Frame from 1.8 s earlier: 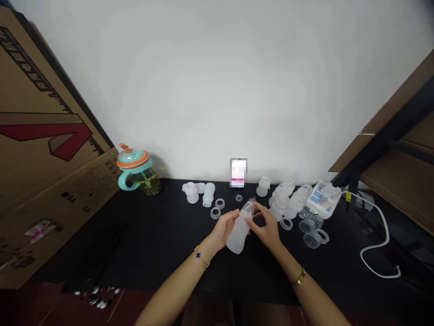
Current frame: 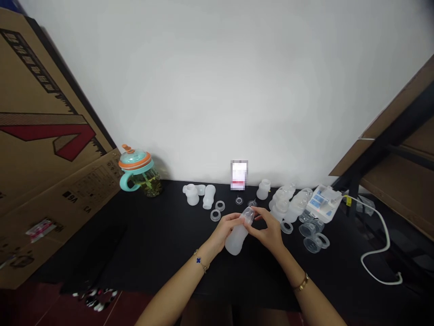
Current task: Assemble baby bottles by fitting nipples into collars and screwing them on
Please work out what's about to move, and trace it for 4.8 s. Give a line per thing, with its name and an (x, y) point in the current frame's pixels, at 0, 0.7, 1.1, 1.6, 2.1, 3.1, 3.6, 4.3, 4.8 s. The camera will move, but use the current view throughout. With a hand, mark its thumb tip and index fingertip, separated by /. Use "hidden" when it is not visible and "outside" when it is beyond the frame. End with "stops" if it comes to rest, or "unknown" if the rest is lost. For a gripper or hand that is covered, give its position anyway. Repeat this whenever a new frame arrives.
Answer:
frosted baby bottle with clear cap: (239, 232) (233, 216) (232, 217) (231, 218) (235, 218) (259, 212) (259, 210) (267, 207) (267, 207)
left hand: (245, 218)/(247, 218) (227, 201)/(236, 205) (227, 201)/(235, 204) (225, 200)/(236, 205) (231, 204)/(236, 205) (247, 221)/(250, 210) (250, 223)/(253, 216) (236, 207)/(232, 222) (239, 210)/(236, 224)
right hand: (247, 221)/(250, 208) (239, 223)/(236, 224) (237, 226)/(230, 224) (237, 225)/(230, 222) (237, 228)/(232, 218) (255, 215)/(262, 199) (258, 211)/(259, 196) (241, 223)/(239, 212) (249, 214)/(250, 207)

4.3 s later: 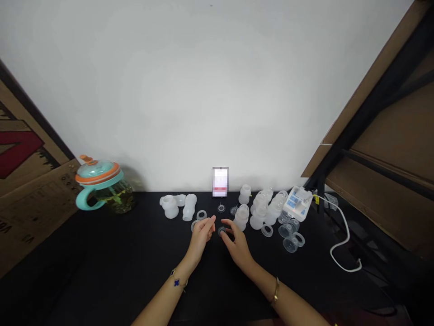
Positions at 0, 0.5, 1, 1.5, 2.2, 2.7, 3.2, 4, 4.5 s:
clear silicone nipple: (222, 231) (222, 231) (223, 230) (223, 227) (225, 223) (224, 223) (225, 223) stops
translucent collar ring: (195, 225) (195, 225) (195, 225) (195, 225) (195, 225) (195, 225) (195, 225) (203, 225) (209, 225)
left hand: (216, 216)/(213, 232) (219, 219)/(218, 234) (222, 230)/(223, 221) (222, 226)/(223, 224) (214, 220)/(221, 214) (224, 223)/(225, 219) (223, 222)/(226, 220) (199, 225)/(199, 216) (209, 229)/(217, 217)
right hand: (223, 232)/(221, 220) (231, 221)/(232, 214) (234, 227)/(228, 216) (227, 226)/(225, 220) (231, 221)/(224, 219) (228, 223)/(222, 223) (228, 222)/(223, 223) (230, 224)/(229, 217) (230, 224)/(228, 217)

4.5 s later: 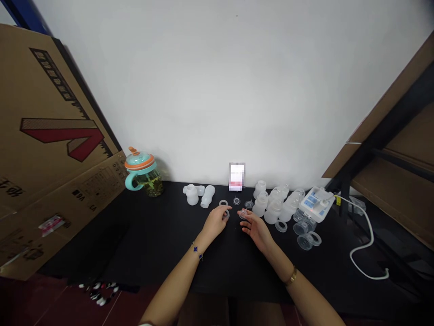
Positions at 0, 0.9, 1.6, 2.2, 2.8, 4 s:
translucent collar ring: (225, 215) (229, 211) (231, 209) (228, 208) (231, 209) (233, 208)
left hand: (225, 218)/(233, 208) (231, 215)/(234, 204) (229, 202)/(234, 207) (225, 200)/(231, 207) (229, 206)/(232, 205) (235, 215)/(233, 202)
right hand: (245, 215)/(243, 209) (245, 215)/(243, 209) (247, 211)/(243, 212) (249, 206)/(245, 216) (249, 207)/(246, 217) (245, 210)/(240, 218)

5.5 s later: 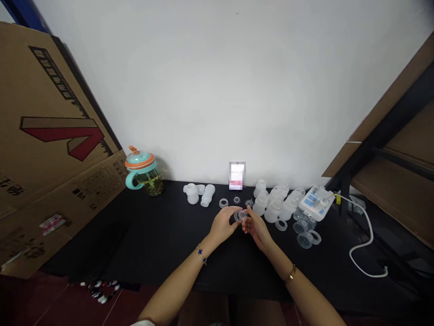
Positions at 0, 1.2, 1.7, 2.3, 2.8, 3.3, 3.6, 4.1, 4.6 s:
right hand: (247, 207)/(242, 215) (244, 211)/(246, 214) (244, 211)/(245, 214) (245, 210)/(245, 213) (244, 211)/(244, 212) (245, 210)/(245, 210) (244, 211)/(245, 210) (242, 213)/(242, 209) (241, 215)/(239, 212)

